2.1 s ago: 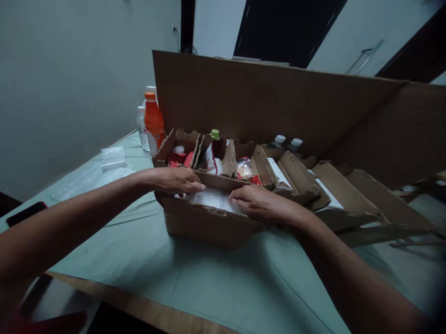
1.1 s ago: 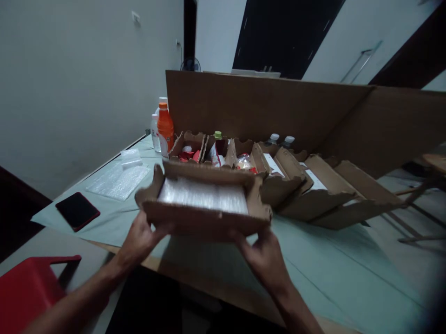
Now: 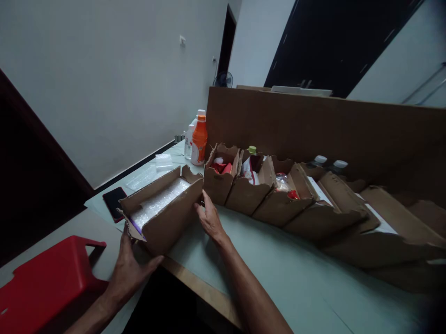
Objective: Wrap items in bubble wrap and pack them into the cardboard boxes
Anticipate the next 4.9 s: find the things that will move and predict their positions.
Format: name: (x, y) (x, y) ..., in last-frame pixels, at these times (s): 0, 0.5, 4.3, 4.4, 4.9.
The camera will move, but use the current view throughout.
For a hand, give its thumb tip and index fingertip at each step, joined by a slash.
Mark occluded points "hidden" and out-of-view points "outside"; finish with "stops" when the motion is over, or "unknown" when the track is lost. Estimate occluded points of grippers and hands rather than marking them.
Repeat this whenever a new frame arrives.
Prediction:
open cardboard box: (163, 210) (184, 180) hidden hidden (191, 169)
large bubble wrap sheet: (160, 203) (183, 171) hidden hidden (196, 160)
left hand: (156, 248)/(126, 221) (191, 201)/(160, 184) (265, 266)/(257, 267) (265, 266)/(257, 268) (282, 283)/(284, 253)
right hand: (196, 203)/(198, 186) (193, 218)/(189, 207) unknown

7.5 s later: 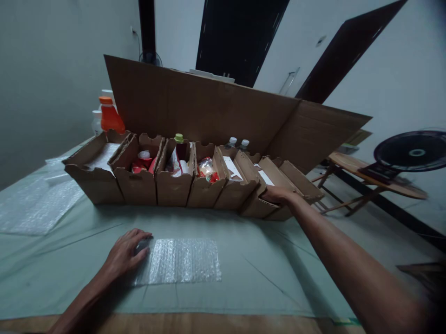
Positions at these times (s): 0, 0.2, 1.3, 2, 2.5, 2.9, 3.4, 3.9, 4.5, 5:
bubble wrap strip: (178, 261) (179, 259) (174, 255) (168, 255) (171, 256) (157, 254) (171, 258) (166, 253) hidden hidden
small bubble wrap piece: hidden (279, 180) (161, 262) hidden hidden hidden hidden hidden hidden hidden
small bubble wrap piece: hidden hidden hidden hidden hidden (215, 157) (172, 251) (173, 247) hidden hidden
left hand: (147, 246)/(152, 237) (144, 244)/(149, 232) (171, 273)/(174, 251) (167, 268)/(175, 244) (168, 265)/(179, 246) (165, 267)/(164, 236) (165, 255)/(170, 241) (168, 253)/(171, 237) (150, 247)/(156, 227) (168, 266)/(180, 235)

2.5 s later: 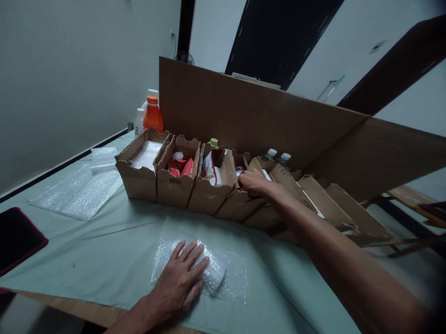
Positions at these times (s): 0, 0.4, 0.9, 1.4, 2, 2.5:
small bubble wrap piece: hidden (280, 179) (203, 266) (204, 261) hidden hidden
small bubble wrap piece: hidden hidden hidden hidden (207, 279) (200, 272)
left hand: (196, 279)/(209, 261) (200, 286)/(202, 252) (196, 269)/(200, 254) (199, 267)/(202, 250) (183, 257)/(188, 236) (196, 281)/(208, 248)
right hand: (243, 189)/(236, 188) (305, 182)/(293, 176) (230, 202)/(224, 202) (208, 164)/(210, 160) (232, 270)/(228, 270) (219, 264)/(219, 249)

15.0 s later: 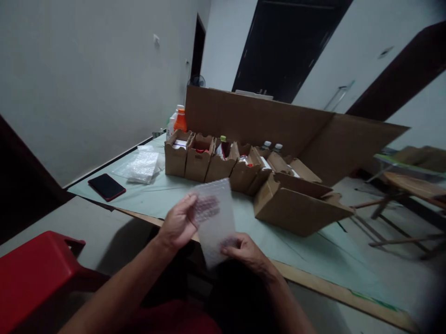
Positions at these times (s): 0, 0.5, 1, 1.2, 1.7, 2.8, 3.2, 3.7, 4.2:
bubble wrap strip: (215, 221) (228, 227) (232, 219) (233, 222) (230, 221) (233, 220) stops
left hand: (200, 196)/(204, 195) (201, 218)/(198, 204) (215, 216)/(220, 204) (222, 221)/(224, 210) (209, 213)/(208, 205) (213, 235)/(232, 222) (217, 229)/(221, 221) (219, 232)/(227, 227) (221, 229)/(226, 221)
right hand: (222, 247)/(220, 243) (257, 232)/(255, 229) (246, 221)/(242, 212) (225, 223)/(221, 210) (259, 231)/(254, 224) (240, 234)/(233, 235) (249, 243)/(247, 232) (237, 234)/(229, 231) (236, 233)/(230, 226)

